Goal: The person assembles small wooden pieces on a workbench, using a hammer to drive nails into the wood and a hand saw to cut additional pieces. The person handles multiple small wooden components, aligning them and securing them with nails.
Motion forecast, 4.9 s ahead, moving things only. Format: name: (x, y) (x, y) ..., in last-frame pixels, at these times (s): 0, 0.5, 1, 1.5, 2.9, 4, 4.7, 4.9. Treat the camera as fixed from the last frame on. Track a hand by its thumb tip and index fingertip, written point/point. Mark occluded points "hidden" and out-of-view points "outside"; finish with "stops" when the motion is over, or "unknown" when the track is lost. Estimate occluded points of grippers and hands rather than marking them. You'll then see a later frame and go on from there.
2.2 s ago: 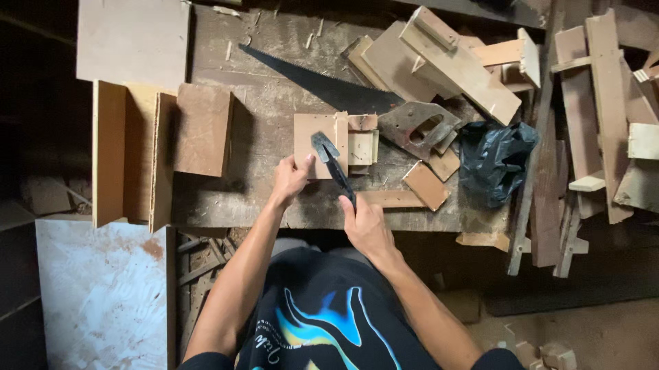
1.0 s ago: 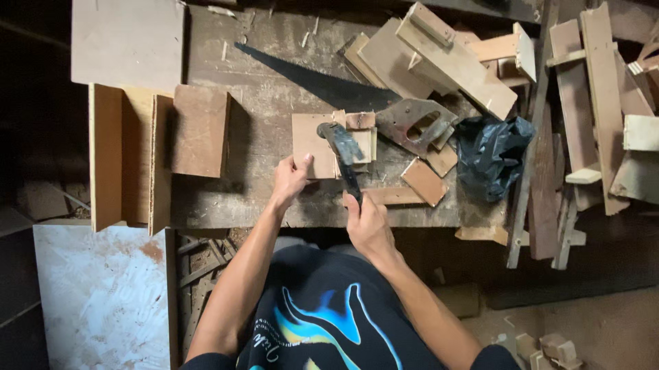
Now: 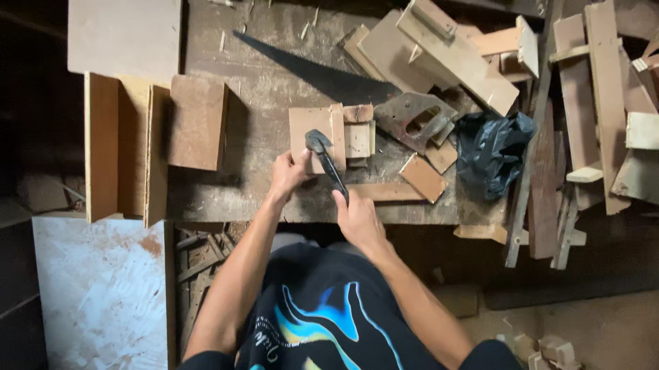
black claw hammer: (332, 171) (365, 172) (354, 170) (344, 167) (334, 174) (326, 161) (334, 156) (329, 159)
small nailed wooden assembly: (329, 138) (329, 140) (330, 139) (333, 134) (328, 134) (317, 126) stops
left hand: (307, 152)/(308, 157) (320, 144)/(298, 142) (322, 142)/(298, 140) (307, 145)/(308, 149) (304, 152)/(309, 157) (294, 146)/(302, 150) stops
right hand: (338, 193)/(346, 200) (364, 192)/(363, 205) (356, 193)/(359, 206) (346, 189)/(348, 195) (336, 193)/(343, 203) (326, 181)/(335, 194) stops

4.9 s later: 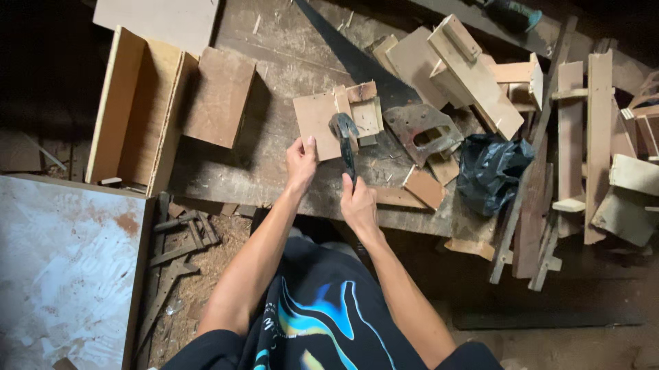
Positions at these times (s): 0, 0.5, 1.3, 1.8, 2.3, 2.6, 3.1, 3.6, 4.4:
black claw hammer: (347, 155) (350, 157) (348, 156) (360, 152) (373, 149) (383, 126) (387, 52) (348, 35) (359, 25)
hand saw: (377, 81) (377, 81) (377, 81) (377, 81) (377, 81) (377, 81) (377, 81) (377, 81) (393, 86)
small nailed wooden assembly: (336, 121) (339, 126) (335, 124) (338, 122) (338, 124) (339, 121) (336, 141) (329, 150) (300, 137)
left hand: (312, 139)/(319, 145) (314, 140)/(319, 145) (312, 139)/(317, 145) (313, 139)/(318, 147) (328, 134)/(316, 133) (327, 123)/(316, 120) (323, 139)/(318, 138) (313, 147)/(310, 156) (294, 165)/(292, 166)
right hand: (346, 176)/(350, 187) (347, 174)/(351, 187) (347, 176)/(351, 188) (353, 173)/(355, 188) (362, 176)/(360, 196) (368, 168)/(366, 188) (369, 122)/(373, 127) (325, 90)/(333, 82) (408, 149)/(420, 131)

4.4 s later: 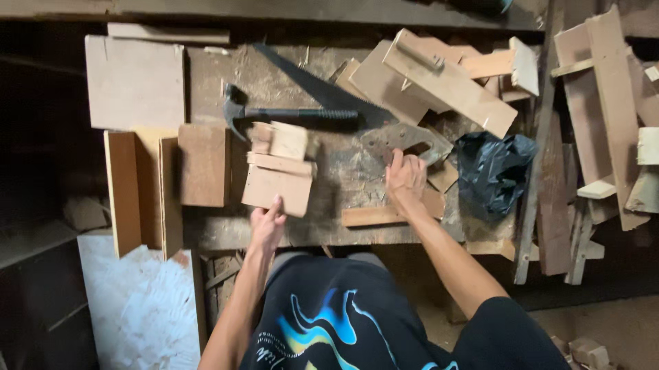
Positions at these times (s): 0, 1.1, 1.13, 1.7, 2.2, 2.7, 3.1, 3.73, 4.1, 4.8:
hand saw: (355, 111) (393, 157) (392, 157) (378, 177) (367, 159) (360, 167) (388, 171) (322, 134) (329, 144) (310, 133)
small nailed wooden assembly: (280, 170) (295, 154) (295, 153) (299, 146) (294, 155) (302, 158) (302, 160) (282, 153) (283, 141) (278, 144)
left hand: (277, 199)/(278, 198) (320, 179)/(326, 179) (323, 177)/(329, 179) (313, 173)/(290, 122) (310, 188)/(295, 127) (301, 181)/(298, 132) (296, 180)/(305, 136) (305, 159)/(264, 129) (299, 153)/(258, 127) (303, 151)/(263, 126)
right hand: (384, 169)/(393, 151) (428, 226)/(436, 207) (428, 228)/(436, 210) (397, 247)/(405, 233) (376, 217)/(385, 200) (366, 226)/(382, 205) (392, 251)/(405, 230) (336, 195)/(334, 199) (351, 211)/(340, 217) (331, 208)/(327, 210)

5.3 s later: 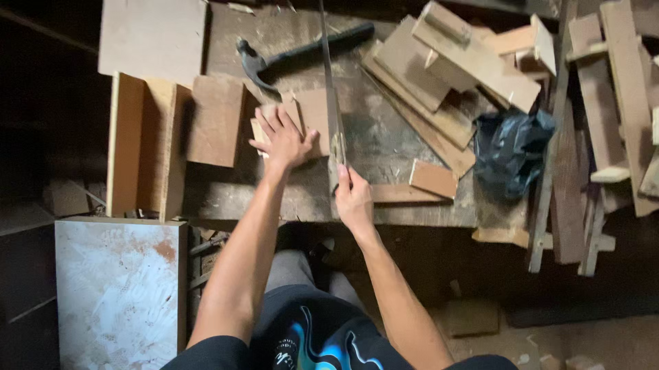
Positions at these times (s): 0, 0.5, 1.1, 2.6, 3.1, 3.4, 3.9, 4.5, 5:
hand saw: (332, 98) (333, 114) (331, 131) (364, 144) (325, 137) (338, 140) (332, 134) (324, 131) (323, 134)
small nailed wooden assembly: (293, 125) (290, 115) (293, 113) hidden (286, 114) (293, 119) (290, 114) (279, 114) (284, 116)
left hand: (316, 135)/(277, 110) (316, 124)/(272, 95) (316, 123)/(272, 92) unknown
right hand: (341, 171)/(336, 180) (341, 174)/(337, 173) (338, 191)/(337, 191) (377, 186)/(365, 200) (340, 182)/(335, 186) (347, 187)/(339, 189) (339, 195)/(337, 189) (337, 186)/(337, 179) (330, 191)/(330, 184)

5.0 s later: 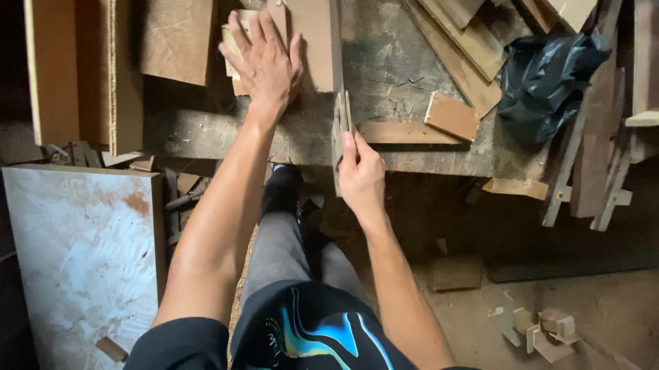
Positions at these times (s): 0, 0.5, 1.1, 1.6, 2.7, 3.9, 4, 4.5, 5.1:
hand saw: (338, 67) (343, 85) (342, 82) (355, 73) (340, 85) (348, 72) (347, 86) (343, 67) (346, 77)
small nailed wooden assembly: (282, 47) (286, 55) (287, 54) (289, 50) (289, 62) (286, 57) (287, 60) (284, 51) (284, 49)
left hand: (294, 37)/(261, 17) (296, 34)/(263, 12) (298, 38)/(269, 21) (294, 33)/(263, 15) (298, 44)/(268, 26) (296, 46)/(268, 29) (295, 41)/(267, 24) (294, 42)/(265, 22) (290, 39)/(263, 20)
right hand: (345, 144)/(342, 136) (350, 146)/(345, 146) (353, 167)/(349, 157) (358, 152)/(349, 151) (353, 162)/(349, 158) (354, 159)/(349, 154) (356, 157)/(352, 150) (353, 151)/(348, 157) (353, 156)/(347, 159)

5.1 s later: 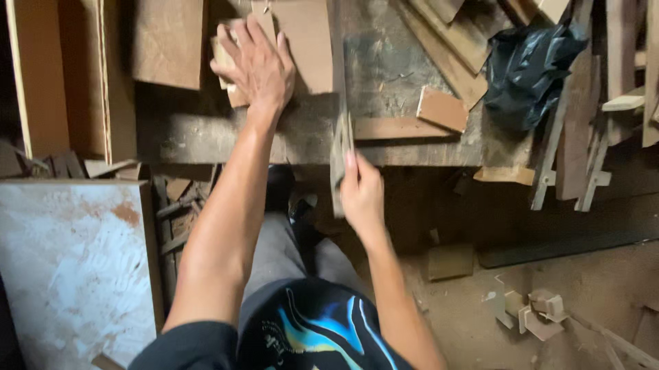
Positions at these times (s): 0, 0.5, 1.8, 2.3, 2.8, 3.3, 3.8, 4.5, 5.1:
hand saw: (339, 77) (335, 66) (394, 93) (360, 87) (348, 96) (359, 71) (338, 15) (390, 4) outside
small nailed wooden assembly: (276, 51) (278, 57) (311, 69) (307, 69) (303, 61) (301, 60) (316, 92) (336, 71) (338, 52)
left hand: (282, 42)/(254, 23) (287, 49)/(258, 32) (330, 76)/(327, 23) (321, 81)/(315, 43) (315, 71)/(323, 37) (311, 88)/(261, 53) (307, 114)/(290, 103) (322, 82)/(309, 96) (334, 61)/(292, 42)
right hand: (349, 154)/(343, 158) (347, 147)/(345, 153) (403, 177)/(386, 181) (369, 171)/(358, 171) (353, 180)/(348, 173) (367, 157)/(363, 147) (369, 130)/(388, 92) (405, 124)/(425, 90) (417, 125)/(437, 92)

